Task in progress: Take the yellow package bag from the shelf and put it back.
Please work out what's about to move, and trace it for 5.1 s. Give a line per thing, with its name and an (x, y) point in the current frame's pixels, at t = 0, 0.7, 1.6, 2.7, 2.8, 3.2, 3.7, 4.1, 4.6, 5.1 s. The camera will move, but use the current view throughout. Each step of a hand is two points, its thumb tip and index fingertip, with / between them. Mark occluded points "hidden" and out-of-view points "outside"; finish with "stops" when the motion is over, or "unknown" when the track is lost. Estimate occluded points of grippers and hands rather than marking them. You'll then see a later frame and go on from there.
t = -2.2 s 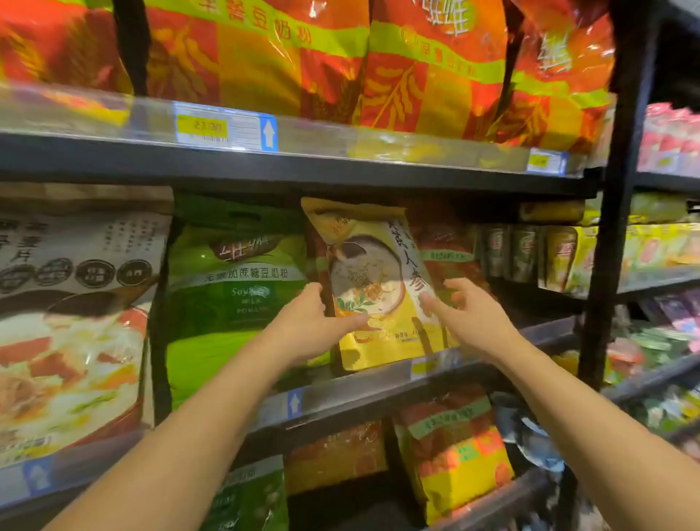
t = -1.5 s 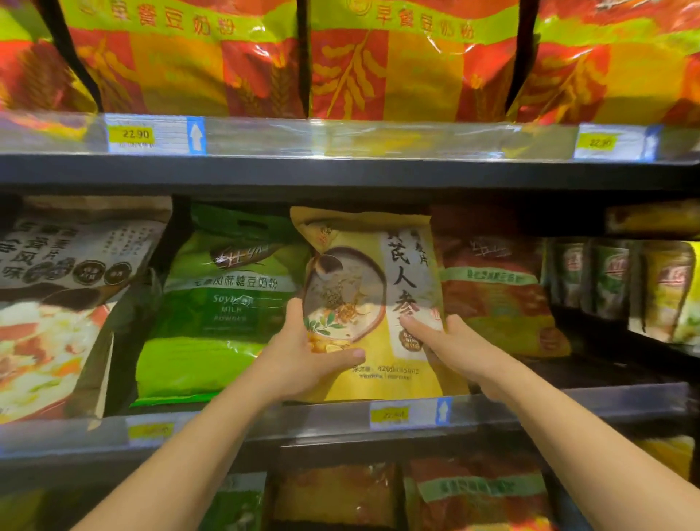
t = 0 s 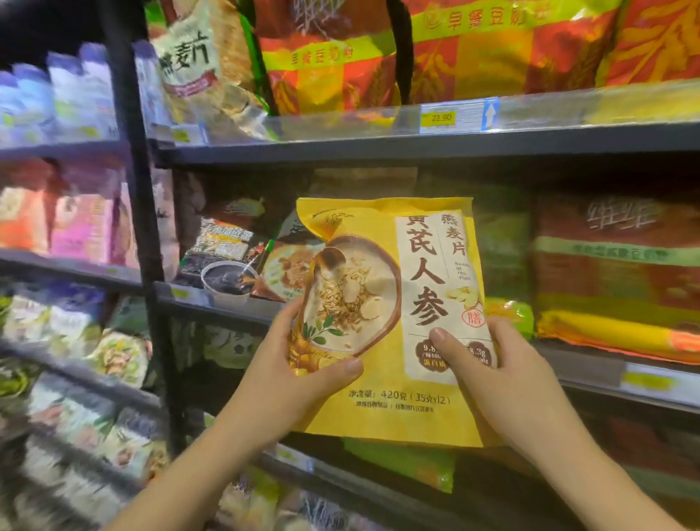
yellow oatmeal bag: (392, 320) outside outside (152, 331) (162, 333) (189, 348) (209, 344) (201, 344) stops
left hand: (361, 373)/(322, 294) outside outside (119, 355)/(110, 318) (129, 354)/(123, 321) (157, 363)/(159, 347) (171, 349)/(171, 349) (168, 352)/(164, 352) (111, 345)/(135, 319) (34, 348)/(75, 318)
right hand: (443, 328)/(457, 325) outside/(7, 385) outside/(31, 338) (138, 360)/(168, 354) (149, 360)/(175, 354) (182, 368)/(212, 370) (208, 359)/(229, 364) (197, 363)/(198, 368) (133, 347)/(173, 331) (48, 359)/(103, 334)

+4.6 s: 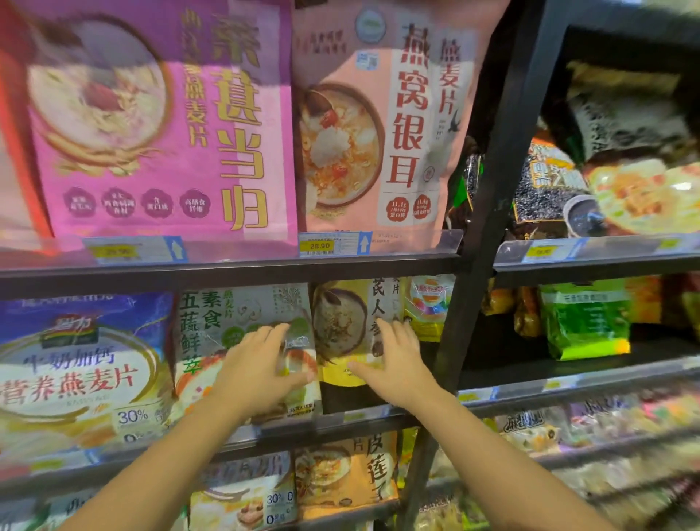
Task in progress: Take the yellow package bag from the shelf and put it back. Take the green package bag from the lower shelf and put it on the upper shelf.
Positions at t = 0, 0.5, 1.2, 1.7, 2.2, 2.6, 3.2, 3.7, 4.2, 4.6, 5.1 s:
left hand: (314, 369)/(288, 320) (314, 430)/(289, 350) unknown
right hand: (351, 357)/(380, 314) (387, 427)/(410, 348) unknown

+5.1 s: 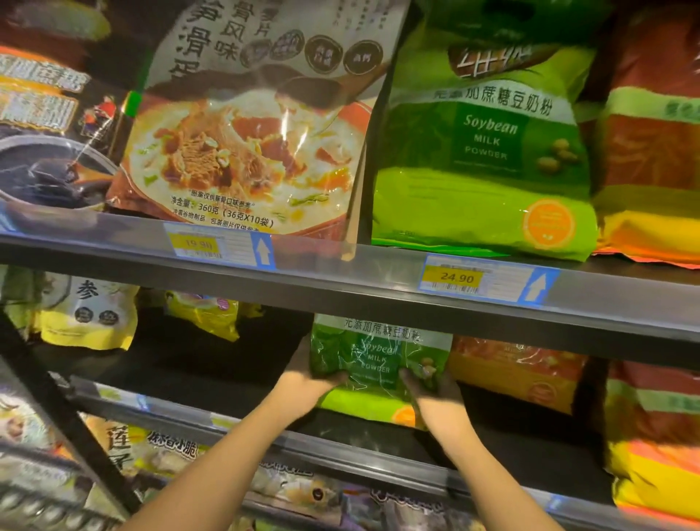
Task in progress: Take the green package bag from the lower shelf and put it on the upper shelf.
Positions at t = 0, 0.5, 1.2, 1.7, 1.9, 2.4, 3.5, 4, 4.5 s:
green soybean milk powder bag: (377, 361) (365, 381) outside outside outside outside (538, 108) (537, 124) (556, 121)
left hand: (346, 380)/(330, 356) (324, 414)/(314, 370) outside outside outside (625, 311)/(502, 182) (476, 168)/(431, 123) (474, 198)/(403, 153) (481, 226)/(421, 141)
right hand: (400, 374)/(413, 366) (396, 402)/(403, 400) outside outside outside outside (593, 154)/(613, 152) (600, 186)/(603, 188) outside

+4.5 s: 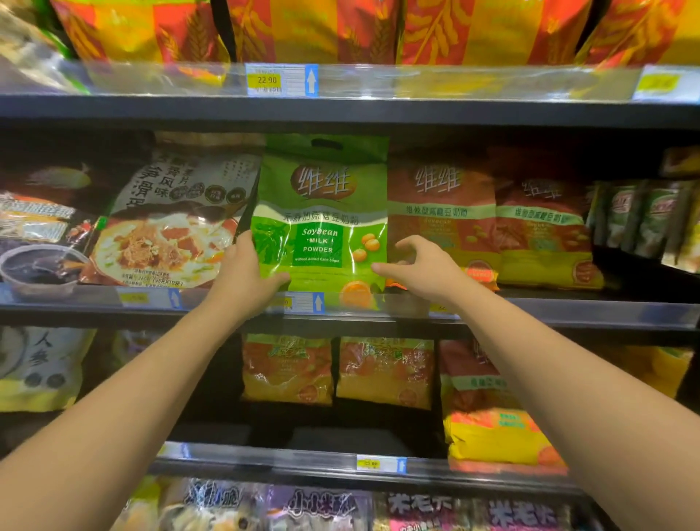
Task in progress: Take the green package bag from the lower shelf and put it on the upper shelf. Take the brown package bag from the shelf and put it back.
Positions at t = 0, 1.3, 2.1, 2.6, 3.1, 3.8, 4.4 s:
brown savory oatmeal bag: (175, 219) (175, 216) (192, 219) (179, 213) (155, 212) (118, 217) outside
left hand: (288, 275)/(258, 236) (128, 244)/(109, 211) (146, 246)/(122, 246) (130, 231)/(117, 226) (100, 228)/(90, 205) (58, 238)/(57, 207) outside
right hand: (372, 262)/(396, 244) (175, 242)/(227, 223) (200, 253)/(234, 250) (202, 225)/(214, 223) (190, 217)/(194, 211) (155, 225)/(155, 215) outside

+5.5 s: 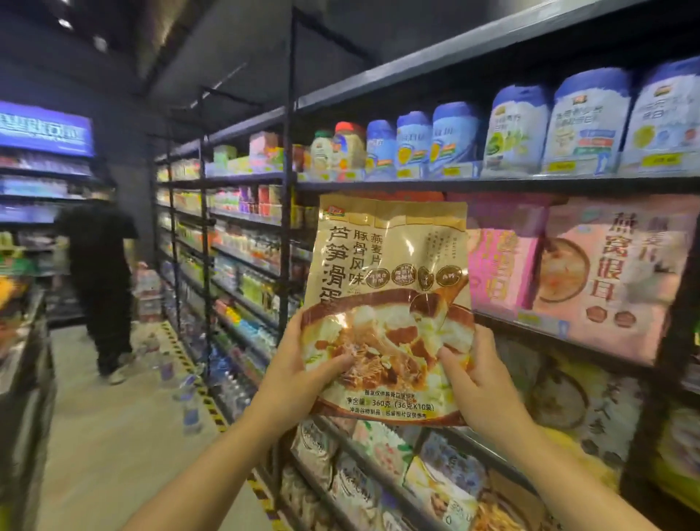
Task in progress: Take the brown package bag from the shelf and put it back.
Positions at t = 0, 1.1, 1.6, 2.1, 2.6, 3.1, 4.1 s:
brown savory oatmeal bag: (388, 309) (213, 244) (259, 225) (292, 219) (316, 207) (323, 215) (319, 221)
left hand: (356, 355)/(326, 304) (190, 265)/(179, 242) (240, 244)/(235, 226) (275, 237)/(268, 218) (300, 230)/(292, 213) (309, 235)/(303, 220) (313, 234)/(306, 229)
right hand: (441, 348)/(448, 330) (237, 261)/(246, 251) (271, 243)/(286, 231) (299, 239)/(310, 234) (320, 230)/(331, 221) (327, 239)/(327, 229) (307, 216)/(313, 199)

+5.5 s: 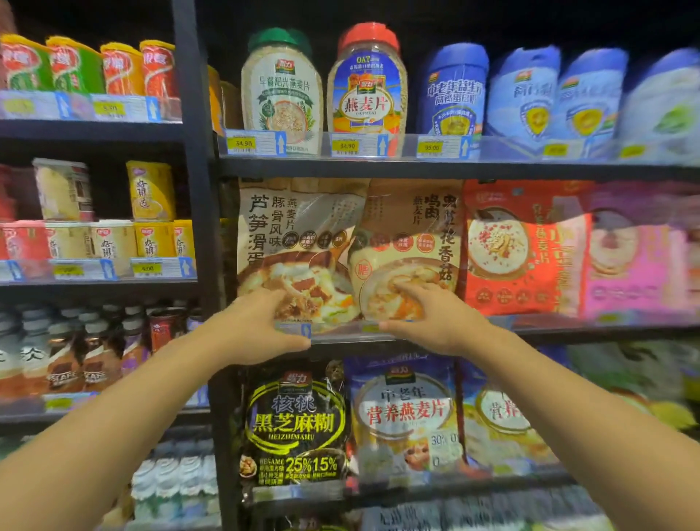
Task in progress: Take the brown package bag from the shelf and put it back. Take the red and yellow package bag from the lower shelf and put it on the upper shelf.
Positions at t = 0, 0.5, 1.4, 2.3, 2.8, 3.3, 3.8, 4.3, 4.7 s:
left hand: (311, 340)/(293, 295) (488, 417)/(436, 347) outside unknown
right hand: (379, 321)/(393, 279) (532, 408)/(535, 347) outside unknown

